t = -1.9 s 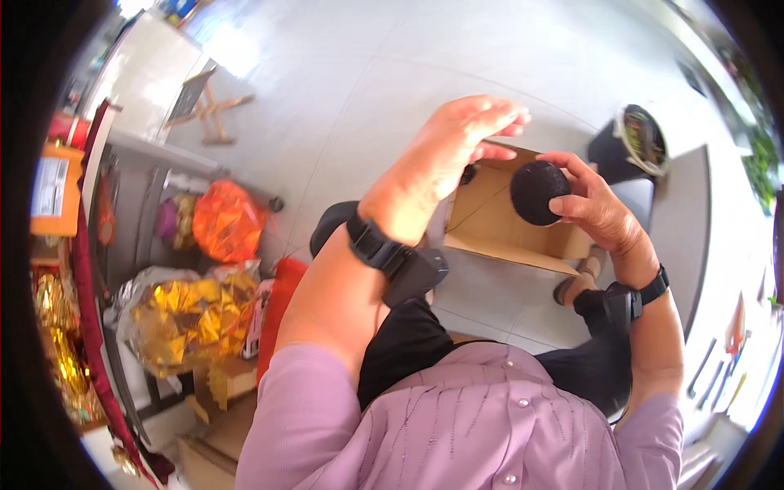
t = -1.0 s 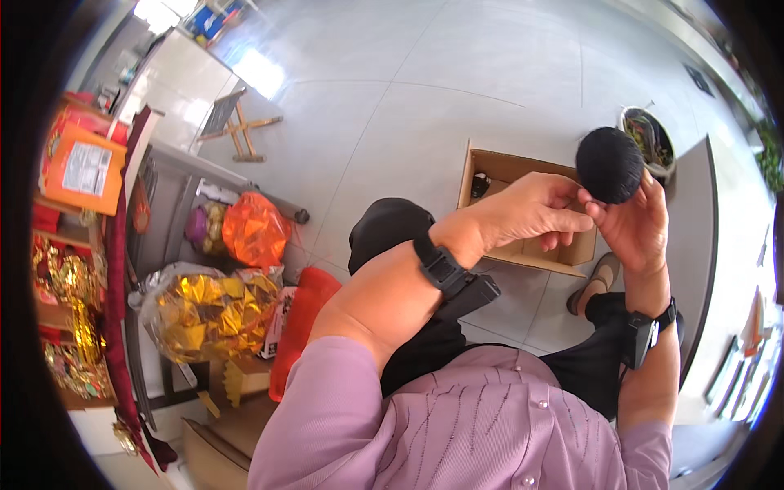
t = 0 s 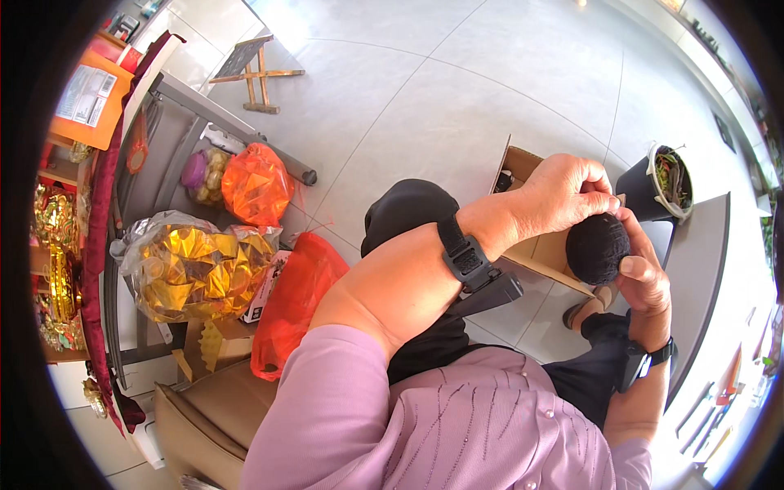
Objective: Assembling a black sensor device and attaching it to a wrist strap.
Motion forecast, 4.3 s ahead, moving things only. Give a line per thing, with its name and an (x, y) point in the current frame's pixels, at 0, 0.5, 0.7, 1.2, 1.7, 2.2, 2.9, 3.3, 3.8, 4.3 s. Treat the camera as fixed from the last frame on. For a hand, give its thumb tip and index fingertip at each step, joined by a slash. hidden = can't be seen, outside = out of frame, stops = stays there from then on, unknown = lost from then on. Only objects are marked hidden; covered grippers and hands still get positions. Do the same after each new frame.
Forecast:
black yarn ball: (598, 249) (667, 198) (659, 195) (585, 234) (635, 202) (638, 193) (609, 192) (611, 159) (503, 32) (545, 43)
left hand: (612, 207)/(604, 203) (601, 207)/(595, 218) (598, 225)/(592, 228) (587, 187)/(582, 190) (598, 194)/(593, 201) (608, 217)/(596, 219) (624, 210)/(608, 210) (603, 157)/(593, 171) (436, 33)/(536, 48) (488, 35)/(572, 61)
right hand: (626, 262)/(604, 204) (690, 221)/(666, 176) (673, 204)/(672, 186) (594, 260)/(589, 202) (659, 222)/(638, 178) (643, 208)/(652, 182) (599, 217)/(640, 178) (645, 205)/(630, 170) (496, 264)/(488, 238) (475, 254)/(474, 246)

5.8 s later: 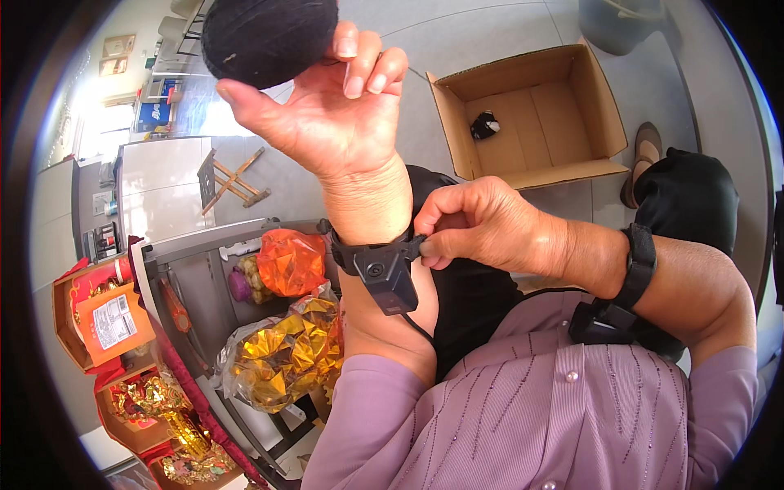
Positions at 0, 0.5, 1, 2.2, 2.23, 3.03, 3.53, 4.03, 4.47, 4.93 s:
black yarn ball: (270, 34) (259, 42) (259, 40) (266, 38) (267, 38) (257, 44) stops
left hand: (203, 121)/outside (198, 130)/outside (198, 129)/outside (201, 121)/(321, 4) (202, 119)/(323, 3) (204, 125)/(316, 1) (200, 130)/(318, 0) (197, 129)/outside (204, 90)/outside (203, 91)/outside
right hand: (426, 246)/(421, 240) (421, 243)/(415, 222) (418, 239)/(416, 228) (426, 248)/(417, 228) (426, 247)/(417, 227) (431, 245)/(433, 232) (435, 240)/(439, 226) (431, 242)/(426, 229) (432, 238)/(414, 233) (430, 236)/(402, 231)

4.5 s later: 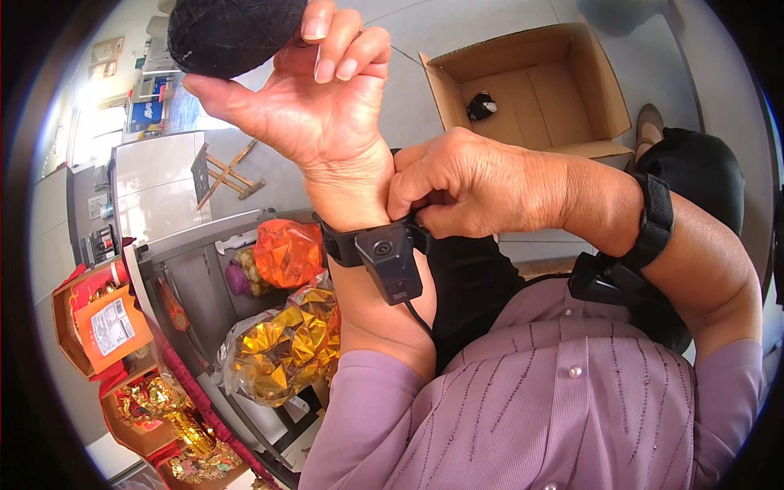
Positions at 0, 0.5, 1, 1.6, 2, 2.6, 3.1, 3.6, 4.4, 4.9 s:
black yarn ball: (235, 28) (231, 31) (233, 32) (230, 33) outside (779, 225) hidden hidden hidden hidden
left hand: (176, 83)/outside (174, 84)/outside (170, 127)/outside (171, 122)/outside (274, 17)/outside (707, 341)/(755, 194) (723, 268)/(701, 248) (732, 351)/(742, 279) (695, 429)/(722, 342) unknown
right hand: (427, 225)/(408, 221) (425, 224)/(395, 219) (421, 232)/(402, 227) (424, 218)/(412, 204) (452, 220)/(444, 215) (480, 141)/(472, 137) (533, 171)/(523, 170) (471, 242)/(457, 245) (408, 225)/(396, 229) (444, 232)/(432, 234)

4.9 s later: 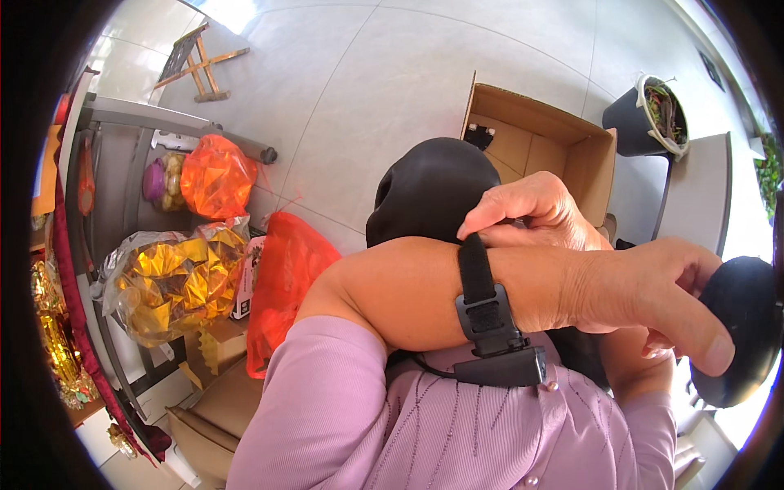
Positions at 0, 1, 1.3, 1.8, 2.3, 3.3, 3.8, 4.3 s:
black yarn ball: (737, 332) (645, 52) (581, 0) (626, 59) (620, 105) (572, 162) (623, 132) (675, 112)
left hand: (715, 380)/(730, 348) outside/(658, 42) outside/(606, 11) (601, 41)/(610, 80) (606, 76)/(600, 104) (589, 116)/(584, 122) (574, 106)/(567, 114) (570, 127)/(567, 137)
right hand: (476, 240)/(465, 237) (463, 255)/(455, 266) (478, 222)/(463, 230) (634, 127)/(621, 85) (658, 127)/(626, 85) (589, 173)/(574, 127) (672, 160)/(617, 98) (696, 132)/(683, 108)

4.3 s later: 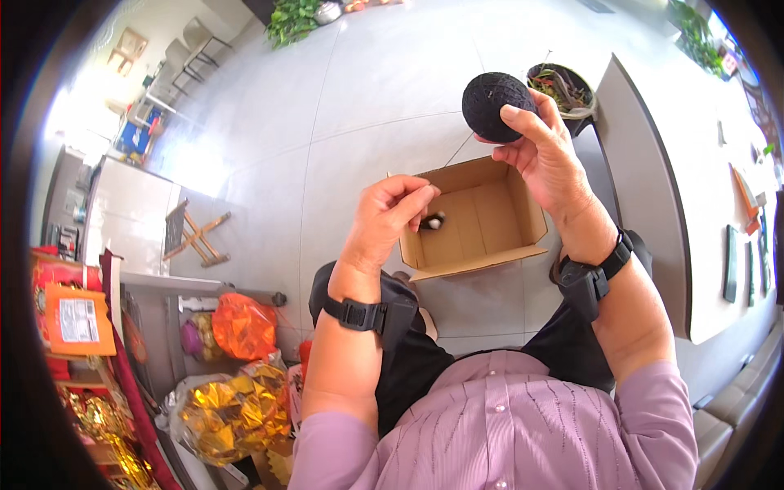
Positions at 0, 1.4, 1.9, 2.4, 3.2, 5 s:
black yarn ball: (497, 108) (485, 113) (467, 122) (454, 107) (445, 159) (450, 196)
left hand: (428, 189)/(435, 195) (483, 222)/(482, 215) (541, 270)/(543, 235) (539, 263)/(550, 255) (413, 178)/(405, 138) (421, 178)/(428, 182)
right hand: (509, 111)/(514, 92) (476, 113)/(497, 101) (460, 124)/(488, 107) (475, 101)/(469, 97) (466, 155)/(447, 130) (476, 201)/(445, 160)

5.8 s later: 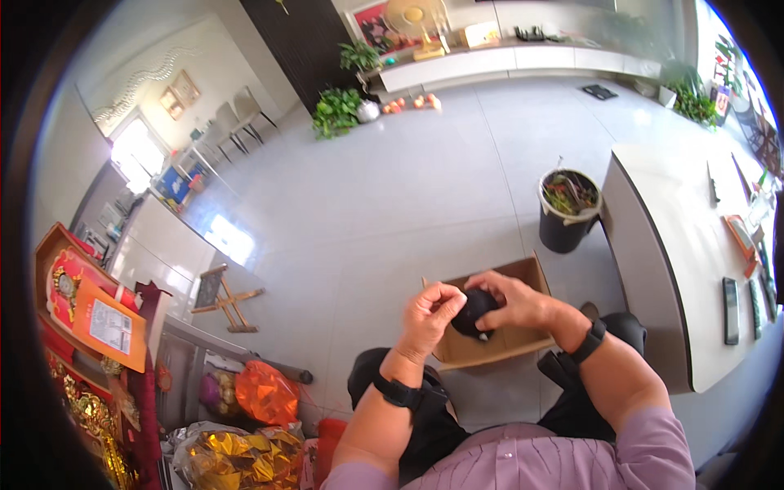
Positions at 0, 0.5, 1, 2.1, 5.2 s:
black yarn ball: (474, 312) (475, 323) (494, 268) (483, 280) (457, 303)
left hand: (463, 298)/(465, 299) (460, 294)/(461, 296) (479, 318)/(482, 314) (460, 299)/(459, 299) (465, 308)/(465, 289)
right hand: (482, 322)/(473, 284) (480, 327)/(469, 300) (502, 267)/(500, 251) (500, 276)/(489, 260) (633, 316)/(651, 244)

